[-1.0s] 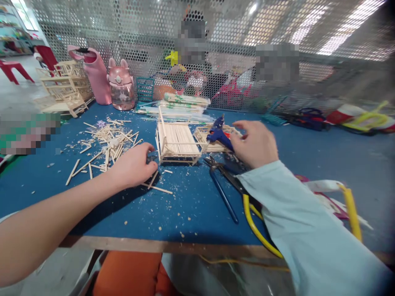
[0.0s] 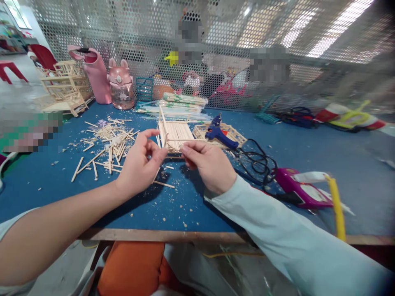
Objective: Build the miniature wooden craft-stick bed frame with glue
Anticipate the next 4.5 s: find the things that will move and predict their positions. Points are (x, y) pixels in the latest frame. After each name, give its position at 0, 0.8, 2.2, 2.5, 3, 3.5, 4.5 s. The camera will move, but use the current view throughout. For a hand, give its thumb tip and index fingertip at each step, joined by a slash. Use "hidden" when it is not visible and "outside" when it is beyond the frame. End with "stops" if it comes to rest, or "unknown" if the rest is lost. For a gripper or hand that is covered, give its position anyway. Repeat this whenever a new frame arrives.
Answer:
craft-stick bed frame with slatted deck: (177, 136) (176, 135) (180, 138) (178, 137) (178, 136) (178, 135) (167, 132)
left hand: (167, 152)/(161, 133) (164, 151)/(166, 149) (162, 153)/(162, 147) (158, 147)/(156, 133) (165, 154)/(165, 149) (167, 156)/(168, 152) (139, 144)/(141, 134)
right hand: (177, 147)/(180, 155) (173, 143)/(173, 145) (202, 130)/(206, 130) (190, 141)/(186, 142) (187, 146)/(184, 136) (182, 144)/(180, 142) (214, 179)/(203, 164)

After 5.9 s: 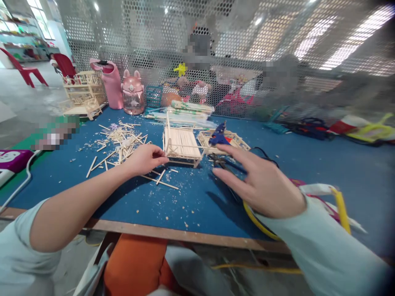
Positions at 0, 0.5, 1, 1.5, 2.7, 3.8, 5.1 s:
left hand: (167, 160)/(165, 163) (171, 156)/(167, 157) (171, 156)/(168, 157) (170, 156)/(168, 157) (170, 150)/(169, 152) (171, 152)/(170, 151) (171, 152)/(169, 147)
right hand: (215, 169)/(213, 146) (196, 152)/(193, 139) (182, 150)/(179, 144) (179, 147)/(179, 150) (183, 151)/(179, 144) (185, 151)/(183, 146) (177, 170)/(175, 171)

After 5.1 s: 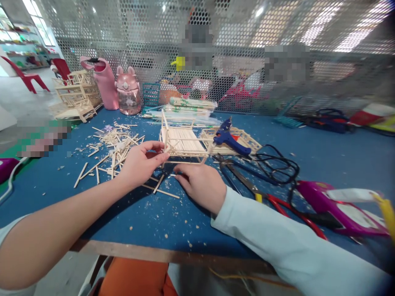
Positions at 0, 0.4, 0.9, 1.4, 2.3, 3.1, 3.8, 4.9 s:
long thin wooden stick: (161, 192) (153, 190) (158, 192) stops
short wooden stick: hidden hidden hidden hidden (179, 161) (180, 162) (179, 160) (181, 189)
left hand: (168, 155)/(166, 149) (168, 152)/(165, 147) (169, 155)/(167, 149) (171, 155)/(167, 149) (176, 164)/(171, 161) (175, 166)/(170, 161) (175, 165)/(169, 160) (170, 163)/(167, 160)
right hand: (176, 175)/(174, 175) (175, 187)/(177, 192) (155, 177)/(157, 181) (166, 179)/(160, 178) (184, 161)/(188, 164) (189, 162)/(191, 166) (188, 161)/(190, 164) (178, 159)/(178, 157)

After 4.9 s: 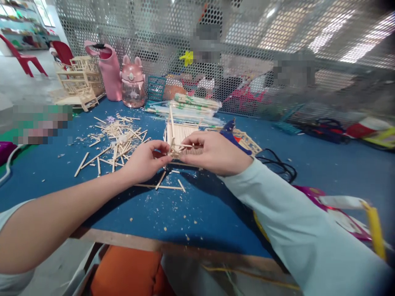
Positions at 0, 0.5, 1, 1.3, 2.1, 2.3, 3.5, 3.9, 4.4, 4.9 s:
craft-stick bed frame with slatted deck: (183, 139) (183, 139) (183, 138) (183, 139) (182, 138) (183, 138) (189, 139) (189, 139) (193, 134) (185, 125)
left hand: (173, 159)/(170, 155) (173, 158)/(171, 155) (173, 158)/(170, 155) (173, 158)/(170, 155) (173, 158)/(170, 155) (173, 158)/(170, 155) (169, 148)/(170, 142) (169, 146)/(173, 140) (168, 143)/(170, 137) (166, 141)/(164, 136)
right hand: (181, 156)/(182, 153) (180, 151)/(181, 156) (178, 151)/(181, 156) (180, 153)/(180, 155) (179, 152)/(180, 154) (180, 151)/(182, 154) (238, 146)/(234, 135) (229, 139)/(236, 130) (225, 144)/(228, 139) unknown

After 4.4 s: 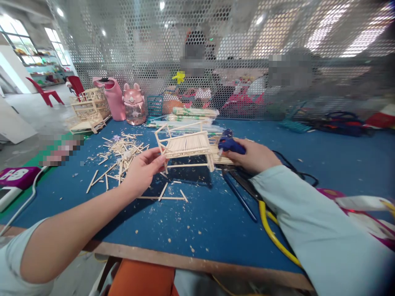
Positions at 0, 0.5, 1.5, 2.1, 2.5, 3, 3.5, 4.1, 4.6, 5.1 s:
blue hot glue gun: (230, 145) (226, 145) (212, 148) (215, 148) (215, 152) (216, 156) (222, 151) (222, 152) (259, 131) (220, 141)
craft-stick bed frame with slatted deck: (187, 146) (177, 138) (177, 137) (177, 137) (178, 137) (178, 138) (179, 137) (178, 137) (180, 143) (175, 138)

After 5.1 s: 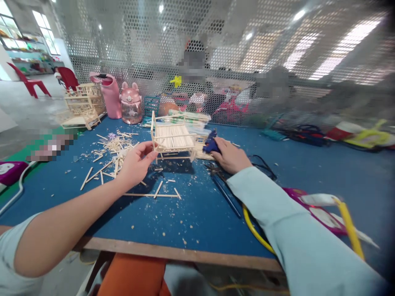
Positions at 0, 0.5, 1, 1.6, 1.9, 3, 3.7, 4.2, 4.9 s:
blue hot glue gun: (212, 144) (215, 147) (225, 147) stops
craft-stick bed frame with slatted deck: (173, 138) (173, 140) (178, 148) (174, 148) stops
short wooden stick: (158, 189) (158, 189) (158, 189) (158, 189) (157, 191) (173, 193) (173, 193) hidden hidden
left hand: (159, 152)/(159, 146) (158, 153)/(157, 147) (160, 157)/(162, 154) (140, 152)/(146, 145) (143, 151)/(146, 150) (126, 135)/(129, 139) (143, 168)/(140, 171) (143, 181)/(143, 181) (151, 173)/(160, 171)
right hand: (213, 150)/(213, 139) (233, 149)/(233, 150) (237, 147)/(242, 144) (163, 183)/(157, 176) (156, 185)/(152, 178) (192, 152)/(188, 157) (166, 173)/(177, 185) (170, 193)/(162, 188) (178, 185)/(174, 184)

